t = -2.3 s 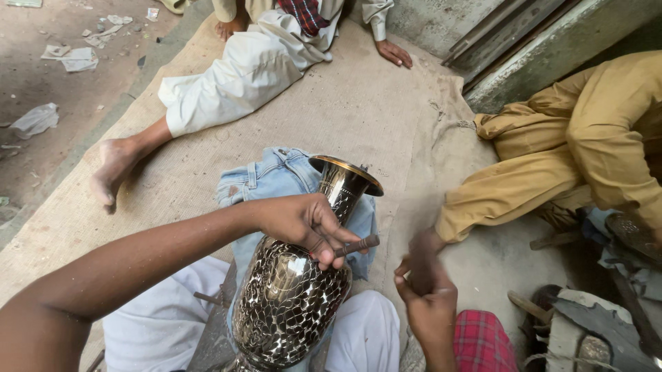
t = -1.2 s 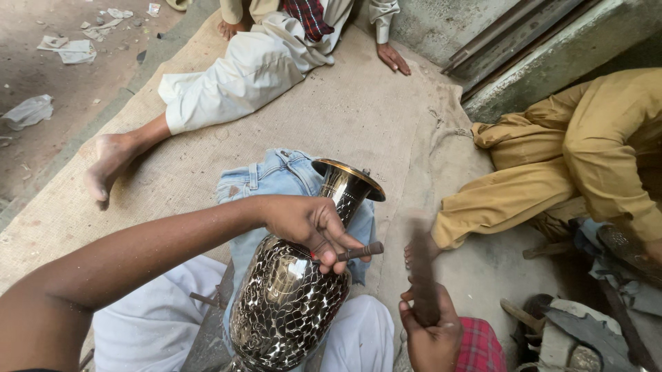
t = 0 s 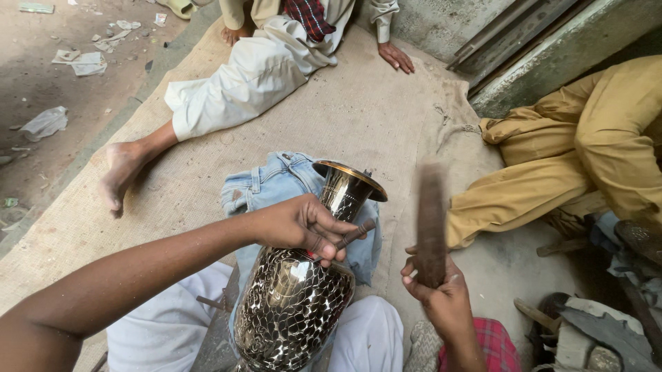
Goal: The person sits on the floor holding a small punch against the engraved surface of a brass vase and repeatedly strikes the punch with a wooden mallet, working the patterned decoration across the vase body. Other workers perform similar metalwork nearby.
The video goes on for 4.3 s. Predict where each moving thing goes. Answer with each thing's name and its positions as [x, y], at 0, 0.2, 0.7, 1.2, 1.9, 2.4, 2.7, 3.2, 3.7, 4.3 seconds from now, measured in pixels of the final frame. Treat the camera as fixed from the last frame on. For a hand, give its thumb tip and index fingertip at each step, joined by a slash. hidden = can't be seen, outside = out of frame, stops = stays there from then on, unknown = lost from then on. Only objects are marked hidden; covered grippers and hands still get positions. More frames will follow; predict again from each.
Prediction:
small metal punch: [345, 239] [347, 240] [349, 241] [351, 242] [352, 241] [349, 241] [351, 243] [349, 243] [310, 216] [338, 235]
flat wooden mallet stick: [430, 227] [427, 230] [423, 236] [404, 238] [428, 236] [440, 245] [461, 226] [449, 241] [395, 297] [378, 271]
left hand: [332, 253]/[354, 241] [334, 253]/[354, 244] [335, 253]/[358, 243] [337, 254]/[360, 248] [337, 252]/[362, 242] [332, 253]/[360, 239] [337, 257]/[363, 242] [335, 253]/[360, 243] [297, 243]/[315, 209] [333, 252]/[348, 218]
right hand: [405, 280]/[410, 254] [406, 279]/[412, 252] [404, 282]/[409, 251] [405, 281]/[412, 253] [408, 280]/[418, 252] [415, 289]/[418, 261] [424, 275]/[439, 243] [410, 287]/[423, 256] [363, 334]/[384, 318] [375, 312]/[389, 289]

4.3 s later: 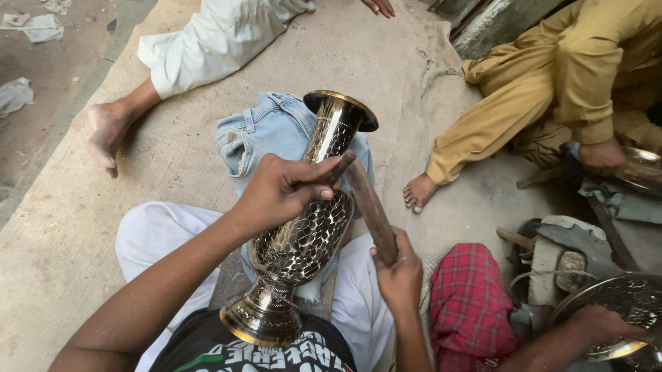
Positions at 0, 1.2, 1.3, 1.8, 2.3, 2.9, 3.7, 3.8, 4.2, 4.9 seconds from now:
small metal punch: [333, 176] [357, 181] [359, 181] [360, 175] [261, 132] [256, 128] [333, 221] [334, 227] [325, 227] [336, 227]
flat wooden mallet stick: [372, 214] [413, 173] [445, 162] [410, 166] [429, 163] [429, 177] [361, 216] [354, 217] [380, 225] [420, 211]
left hand: [329, 192]/[341, 159] [349, 198]/[366, 165] [352, 197]/[371, 167] [347, 192]/[365, 163] [277, 134]/[266, 106] [272, 145]/[261, 112] [313, 232]/[345, 210] [307, 232]/[346, 217] [302, 237]/[338, 220] [309, 238]/[348, 217]
right hand: [372, 251]/[384, 229] [445, 209]/[443, 173] [446, 210]/[448, 176] [436, 201]/[441, 165] [364, 180]/[389, 173] [372, 196]/[393, 192] [352, 259]/[373, 239] [352, 256]/[370, 236] [392, 246]/[404, 220] [398, 239]/[407, 217]

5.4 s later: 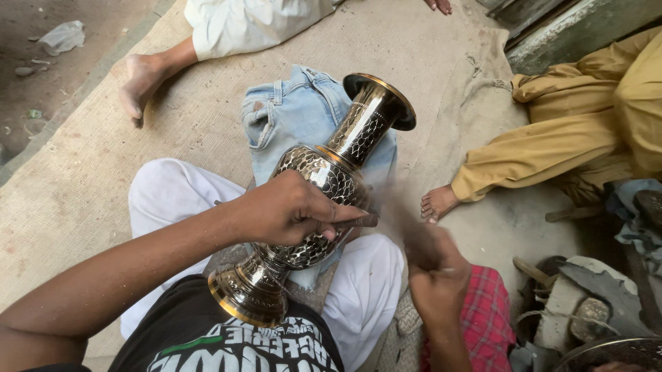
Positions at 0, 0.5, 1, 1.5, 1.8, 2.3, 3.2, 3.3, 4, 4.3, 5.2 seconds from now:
small metal punch: [352, 222] [356, 222] [356, 219] [359, 219] [362, 219] [363, 220] [370, 223] [371, 222] [373, 223] [371, 222] [336, 197]
flat wooden mallet stick: [409, 227] [399, 209] [438, 220] [411, 208] [518, 202] [416, 217] [492, 218] [492, 220] [423, 219] [432, 219] [377, 213]
left hand: [317, 226]/[369, 215] [331, 228]/[372, 218] [329, 224]/[374, 211] [328, 225]/[377, 212] [327, 224]/[378, 213] [343, 232]/[380, 214] [344, 234]/[386, 217] [345, 235]/[386, 217] [351, 237]/[389, 218] [349, 233]/[388, 218] [320, 208]/[343, 181]
right hand: [409, 247]/[425, 226] [420, 252]/[425, 221] [421, 237]/[437, 215] [423, 238]/[426, 218] [418, 237]/[433, 220] [422, 245]/[429, 229] [412, 245]/[433, 229] [413, 243]/[435, 229] [418, 246]/[438, 226] [421, 252]/[435, 234] [389, 257]/[401, 234]

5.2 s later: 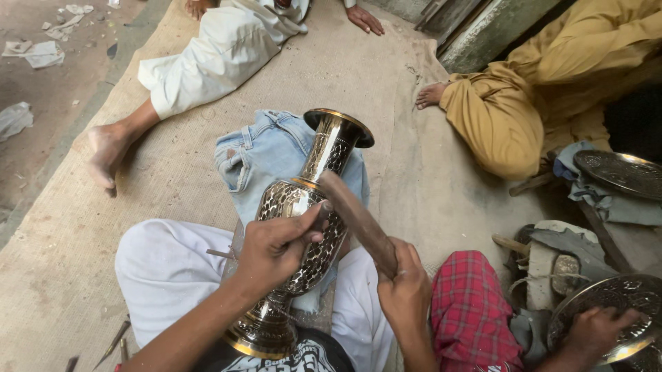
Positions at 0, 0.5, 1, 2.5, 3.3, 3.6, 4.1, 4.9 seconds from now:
small metal punch: [320, 219] [313, 219] [320, 221] [333, 226] [331, 229] [330, 234] [320, 222] [330, 223]
flat wooden mallet stick: [361, 225] [385, 174] [377, 198] [493, 129] [401, 208] [380, 227] [453, 168] [365, 198]
left hand: [307, 233]/[323, 203] [304, 234]/[316, 203] [305, 236]/[320, 208] [313, 243]/[336, 213] [313, 243]/[332, 221] [303, 244]/[333, 222] [300, 239]/[321, 208] [315, 239]/[329, 211]
right hand: [382, 264]/[388, 239] [412, 209]/[411, 190] [423, 222]/[409, 197] [400, 210]/[407, 194] [422, 249]/[420, 226] [432, 275]/[422, 239] [406, 218]/[416, 186] [422, 224]/[407, 192]

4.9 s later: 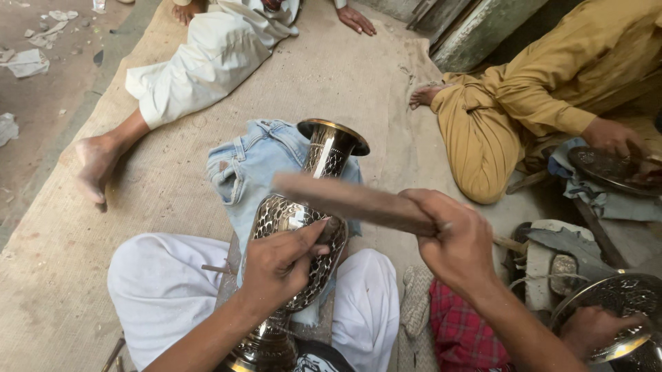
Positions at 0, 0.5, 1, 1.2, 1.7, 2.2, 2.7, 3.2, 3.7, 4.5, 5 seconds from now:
small metal punch: [327, 231] [332, 232] [335, 234] [338, 235] [345, 229] [349, 230] [350, 230] [345, 227] [349, 227] [305, 225] [272, 220]
flat wooden mallet stick: [362, 205] [404, 187] [369, 214] [370, 216] [383, 205] [450, 171] [488, 163] [487, 156] [430, 184] [354, 198] [343, 191]
left hand: [313, 247]/[326, 219] [313, 249]/[330, 224] [318, 250]/[337, 219] [320, 251]/[340, 218] [323, 249]/[344, 218] [324, 251]/[349, 219] [325, 251]/[350, 219] [325, 249]/[344, 216] [326, 249]/[347, 214] [300, 240]/[309, 216] [275, 235]/[281, 213]
right hand: [420, 229]/[404, 198] [431, 237]/[413, 202] [422, 229]/[411, 207] [421, 227]/[411, 204] [420, 226]/[414, 201] [420, 225]/[421, 198] [417, 227]/[419, 208] [423, 223]/[433, 196] [425, 228]/[411, 202] [397, 236]/[387, 204] [398, 252]/[384, 205]

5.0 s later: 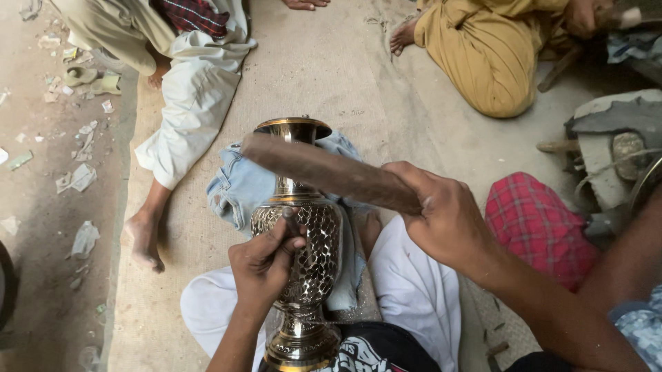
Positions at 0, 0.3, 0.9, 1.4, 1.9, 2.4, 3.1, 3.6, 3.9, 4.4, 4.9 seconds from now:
small metal punch: [291, 225] [294, 234] [284, 201] [299, 202] [305, 205] [309, 204] [314, 207] [314, 207] [313, 206] [316, 205] [319, 205]
flat wooden mallet stick: [337, 174] [346, 197] [359, 204] [363, 95] [320, 168] [321, 125] [319, 174] [341, 165] [345, 95] [321, 172] [312, 175]
left hand: [300, 237]/[295, 216] [292, 244]/[298, 230] [300, 217]/[293, 198] [303, 216]/[296, 193] [308, 217]/[302, 195] [308, 219]/[304, 193] [311, 222]/[309, 193] [317, 221]/[311, 194] [315, 222]/[305, 193] [318, 219]/[309, 191] [318, 222]/[314, 193]
right hand: [416, 208]/[380, 170] [422, 218]/[399, 188] [383, 250]/[385, 217] [372, 158]/[372, 136] [393, 156]/[361, 145] [377, 170]/[367, 151] [402, 170]/[373, 154] [426, 178]/[390, 157] [384, 167]/[371, 137] [403, 155]/[364, 149] [389, 158]/[355, 148]

